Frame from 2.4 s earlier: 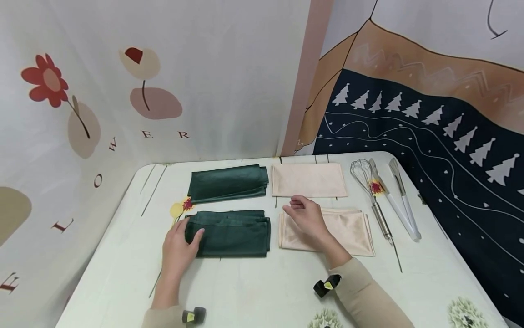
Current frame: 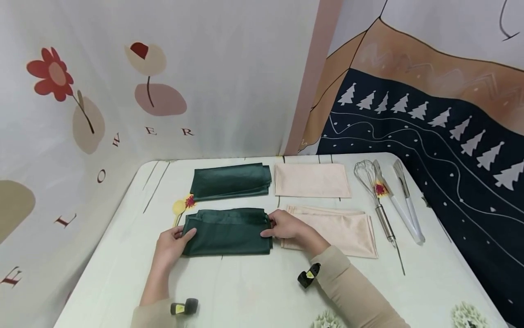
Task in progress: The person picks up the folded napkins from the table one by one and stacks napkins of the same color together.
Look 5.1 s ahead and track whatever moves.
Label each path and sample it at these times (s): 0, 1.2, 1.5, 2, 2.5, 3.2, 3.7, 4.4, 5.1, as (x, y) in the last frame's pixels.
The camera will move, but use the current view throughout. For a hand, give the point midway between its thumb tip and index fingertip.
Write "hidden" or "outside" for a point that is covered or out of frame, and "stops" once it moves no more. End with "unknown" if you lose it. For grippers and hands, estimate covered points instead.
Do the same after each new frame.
dark green folded napkin: (228, 231) (228, 217) (230, 212) (232, 206) (232, 200) (231, 191) (230, 186) (231, 180) (232, 179)
left hand: (183, 231) (185, 219) (187, 214) (189, 205) (189, 200) (190, 191) (190, 185) (193, 178) (191, 178)
right hand: (259, 234) (259, 213) (260, 208) (261, 200) (262, 197) (261, 185) (258, 177) (258, 171) (259, 172)

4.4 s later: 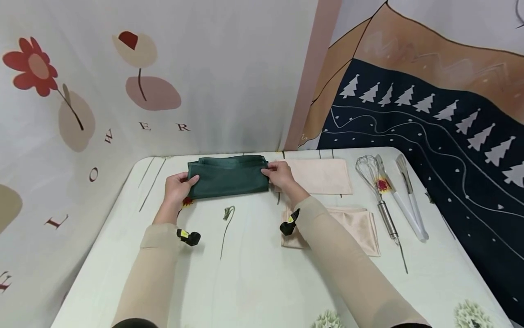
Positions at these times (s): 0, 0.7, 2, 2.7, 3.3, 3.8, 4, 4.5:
left hand: (189, 175) (188, 176) (223, 196) (241, 208) (255, 212) (264, 213) (268, 213) (273, 214)
right hand: (257, 167) (258, 169) (284, 183) (298, 193) (314, 198) (331, 199) (344, 200) (359, 210)

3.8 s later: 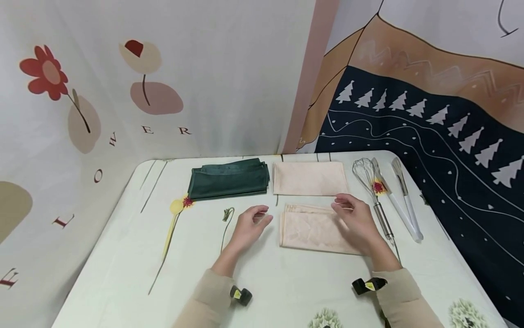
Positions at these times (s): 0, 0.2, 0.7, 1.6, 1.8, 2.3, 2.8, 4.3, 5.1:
peach folded napkin: (326, 229) (326, 229) (326, 229) (325, 229) (325, 229) (324, 229) (322, 229) (315, 204) (312, 190)
left hand: (263, 213) (266, 214) (271, 215) (290, 223) (288, 222) (284, 222) (281, 225) (271, 203) (269, 188)
right hand: (328, 200) (340, 201) (355, 211) (346, 222) (346, 222) (350, 228) (352, 229) (345, 207) (339, 187)

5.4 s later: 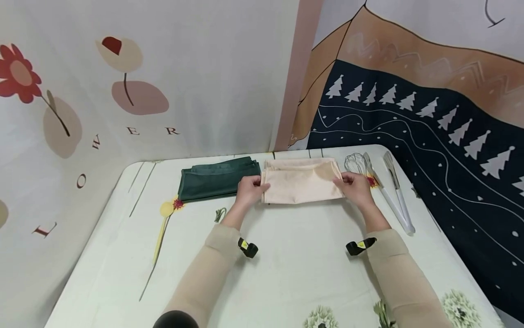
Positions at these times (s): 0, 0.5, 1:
left hand: (262, 183) (263, 173) (264, 168)
right hand: (329, 179) (329, 171) (328, 167)

